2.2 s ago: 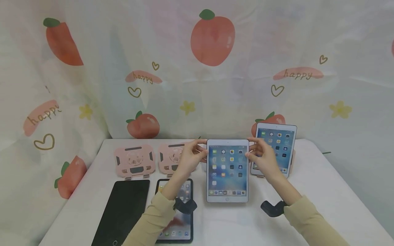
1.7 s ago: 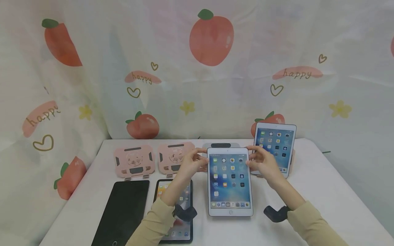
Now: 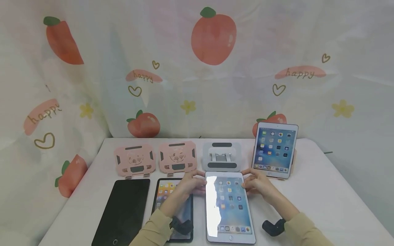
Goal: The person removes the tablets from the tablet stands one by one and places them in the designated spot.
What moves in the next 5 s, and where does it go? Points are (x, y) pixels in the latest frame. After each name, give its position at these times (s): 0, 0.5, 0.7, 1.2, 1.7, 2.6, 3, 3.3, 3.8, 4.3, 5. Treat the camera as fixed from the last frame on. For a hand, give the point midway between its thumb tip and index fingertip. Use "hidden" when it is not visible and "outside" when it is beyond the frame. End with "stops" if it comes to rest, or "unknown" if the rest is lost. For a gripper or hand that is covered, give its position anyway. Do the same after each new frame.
left hand: (214, 178) (213, 182) (214, 183) (214, 184) (213, 184) (227, 182) (234, 177) (242, 173) (250, 164) (254, 153) (258, 135)
right hand: (247, 178) (248, 182) (248, 183) (248, 185) (249, 185) (261, 184) (270, 182) (276, 178) (286, 168) (297, 157) (305, 137)

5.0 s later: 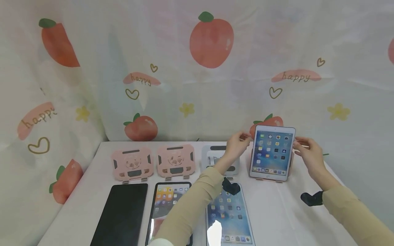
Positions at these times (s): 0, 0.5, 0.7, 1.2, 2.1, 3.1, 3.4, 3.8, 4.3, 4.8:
white tablet: (272, 153) (272, 153) (272, 153) (272, 153) (273, 153) (278, 159) (278, 163) (279, 172) (282, 182) (285, 192)
left hand: (256, 138) (261, 133) (260, 133) (262, 135) (263, 135) (266, 140) (265, 145) (266, 152) (266, 161) (267, 171)
right hand: (302, 139) (300, 131) (300, 130) (299, 132) (302, 133) (306, 135) (306, 139) (304, 145) (302, 153) (304, 162)

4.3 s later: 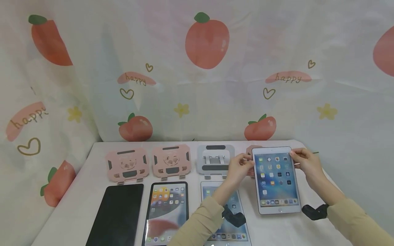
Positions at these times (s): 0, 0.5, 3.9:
white tablet: (276, 180) (279, 190) hidden
left hand: (261, 160) (261, 169) unknown
right hand: (294, 152) (296, 161) unknown

